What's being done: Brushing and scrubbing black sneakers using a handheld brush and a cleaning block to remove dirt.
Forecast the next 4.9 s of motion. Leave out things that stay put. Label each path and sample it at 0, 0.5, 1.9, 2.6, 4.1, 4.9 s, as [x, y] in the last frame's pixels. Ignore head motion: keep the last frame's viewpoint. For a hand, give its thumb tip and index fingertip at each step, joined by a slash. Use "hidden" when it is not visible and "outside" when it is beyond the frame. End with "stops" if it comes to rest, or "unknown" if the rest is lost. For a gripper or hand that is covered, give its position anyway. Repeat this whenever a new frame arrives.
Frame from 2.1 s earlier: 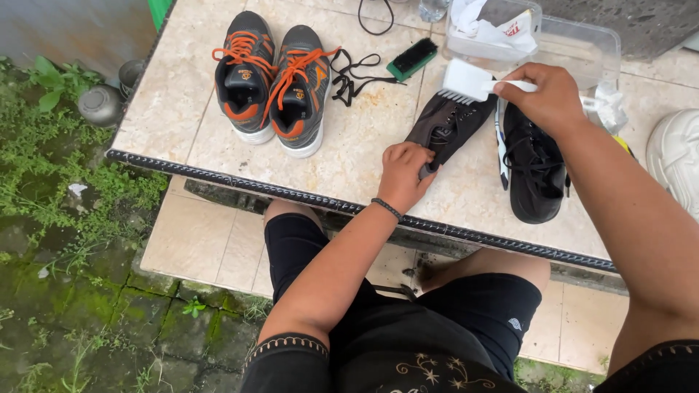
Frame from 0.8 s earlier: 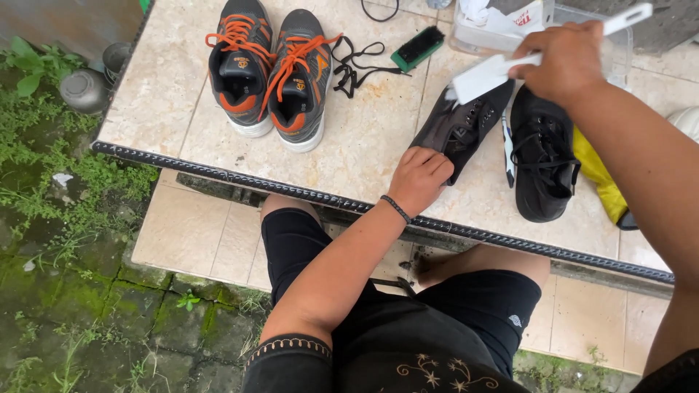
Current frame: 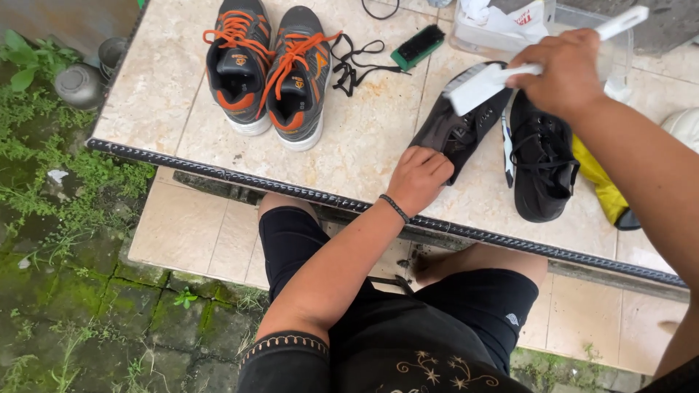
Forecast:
white long-handled scrub brush: [511, 73] [513, 68] [500, 64] [603, 50] [647, 17] [486, 103]
left hand: [433, 165]/[446, 173] [434, 171]/[443, 170] [437, 168]/[434, 161] [439, 186]/[424, 142] [446, 201]/[430, 147] [464, 198]/[456, 157]
right hand: [504, 82]/[508, 66] [508, 76]/[514, 65] [492, 67]/[501, 62] [603, 58]/[612, 50] [650, 36]/[662, 29] [501, 106]/[499, 107]

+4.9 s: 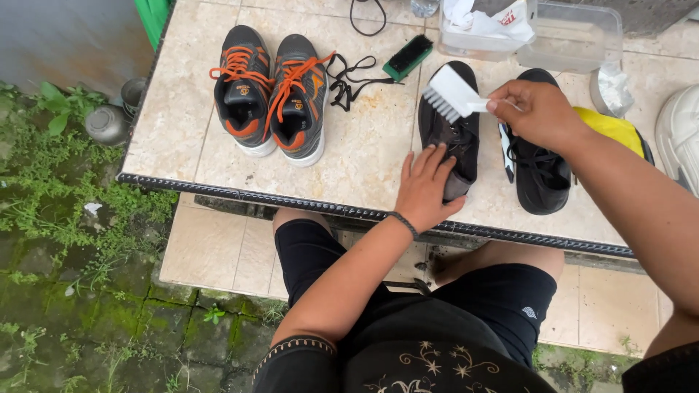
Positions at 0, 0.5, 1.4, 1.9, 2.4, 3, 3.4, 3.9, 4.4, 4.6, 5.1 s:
white long-handled scrub brush: [476, 104] [471, 107] [470, 125] [471, 111] [462, 104] [459, 118] [460, 117] [460, 120] [460, 117] [464, 99] [460, 106]
right hand: [491, 106]/[490, 107] [476, 113]/[479, 106] [476, 126]/[476, 123] [474, 113]/[475, 110] [465, 105]/[464, 105] [468, 118]/[468, 120] [467, 117]/[470, 118] [465, 117]/[467, 117] [470, 117]/[467, 119] [468, 100]/[469, 99] [459, 109]/[463, 112]

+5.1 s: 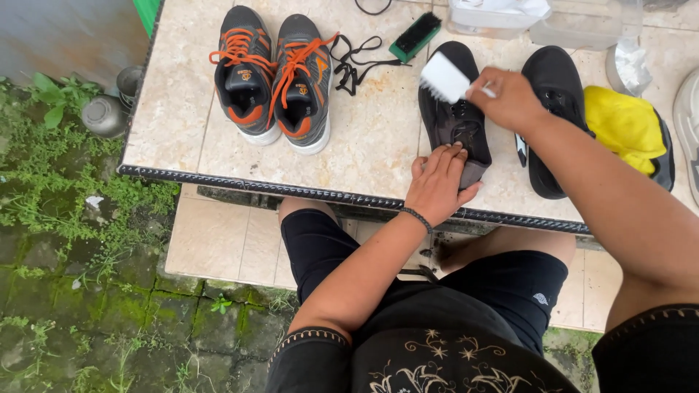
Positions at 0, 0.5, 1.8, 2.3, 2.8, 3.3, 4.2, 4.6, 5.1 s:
white long-handled scrub brush: [470, 88] [462, 102] [500, 114] [486, 138] [484, 139] [481, 141] [499, 138] [530, 118] [507, 130]
black canvas sneaker without laces: [453, 115] [453, 121] [456, 122] [454, 125] [450, 121] [450, 121] [449, 146] [451, 138] [448, 140]
left hand: [478, 185]/[464, 154] [479, 187]/[465, 155] [443, 130]/[437, 123] [441, 120]/[453, 117] [427, 119]/[430, 112] [443, 107]/[430, 100] [423, 141]/[438, 129] [406, 141]/[439, 123] [395, 138]/[436, 122]
right hand: [469, 92]/[473, 95] [465, 103]/[462, 101] [487, 137]/[506, 124] [471, 165]/[488, 150] [480, 158]/[487, 147] [476, 159]/[485, 149] [508, 150]/[498, 138] [533, 130]/[534, 119] [510, 141]/[506, 127]

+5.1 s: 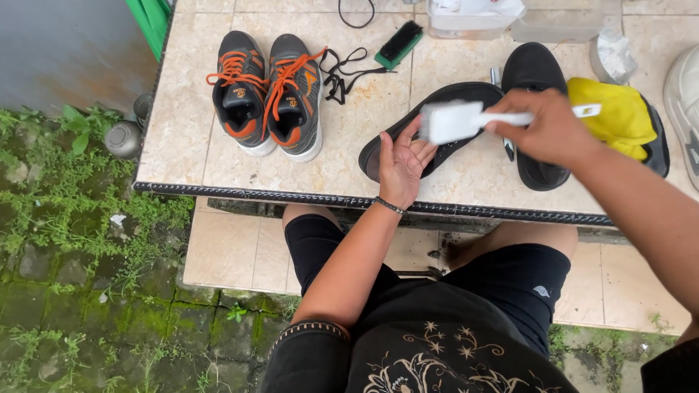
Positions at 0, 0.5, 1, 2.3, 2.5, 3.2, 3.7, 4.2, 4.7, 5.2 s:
white long-handled scrub brush: [487, 119] [602, 10] [567, 12] [490, 89] [480, 109] [498, 91] [504, 90] [510, 91] [503, 104] [486, 117]
left hand: [380, 135]/[420, 117] [424, 138]/[427, 125] [417, 138]/[425, 130] [412, 127]/[408, 127] [410, 129]/[409, 124] [390, 129]/[410, 121] [383, 132]/[412, 112] [379, 136]/[409, 110] stops
right hand: [491, 130]/[487, 117] [599, 22]/[612, 10] [579, 18]/[575, 12] [498, 91]/[495, 84] [473, 111]/[474, 101] [488, 93]/[492, 86] [494, 89]/[498, 90] [498, 91]/[502, 86] [495, 106]/[499, 101] [476, 118]/[481, 111]

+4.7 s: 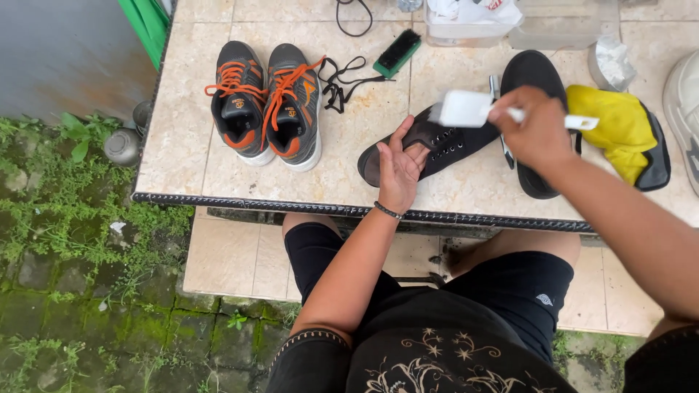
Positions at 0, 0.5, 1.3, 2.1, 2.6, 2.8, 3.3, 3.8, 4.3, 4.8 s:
white long-handled scrub brush: [502, 112] [485, 126] [488, 125] [490, 99] [456, 154] [466, 141] [472, 151] [477, 151] [468, 153] [468, 153]
right hand: [494, 114]/[498, 109] [475, 126]/[480, 120] [479, 130]/[483, 121] [498, 107]/[498, 93] [457, 166]/[453, 148] [475, 151]/[468, 134] [476, 164]/[475, 145] [478, 168]/[481, 145] [468, 171]/[474, 146] [466, 172]/[473, 148]

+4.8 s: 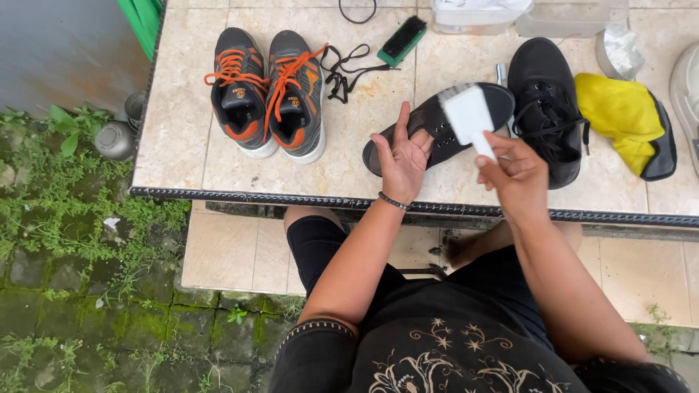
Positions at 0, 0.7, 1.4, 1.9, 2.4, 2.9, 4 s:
white long-handled scrub brush: [479, 140] [487, 161] [491, 162] [568, 87] outside [573, 0] [483, 112]
right hand: [478, 159]/[484, 134] [490, 173]/[492, 153] [494, 174]/[497, 155] [568, 95]/[576, 78] [580, 8]/[584, 0] [584, 9]/[580, 1] [489, 121]/[489, 113]

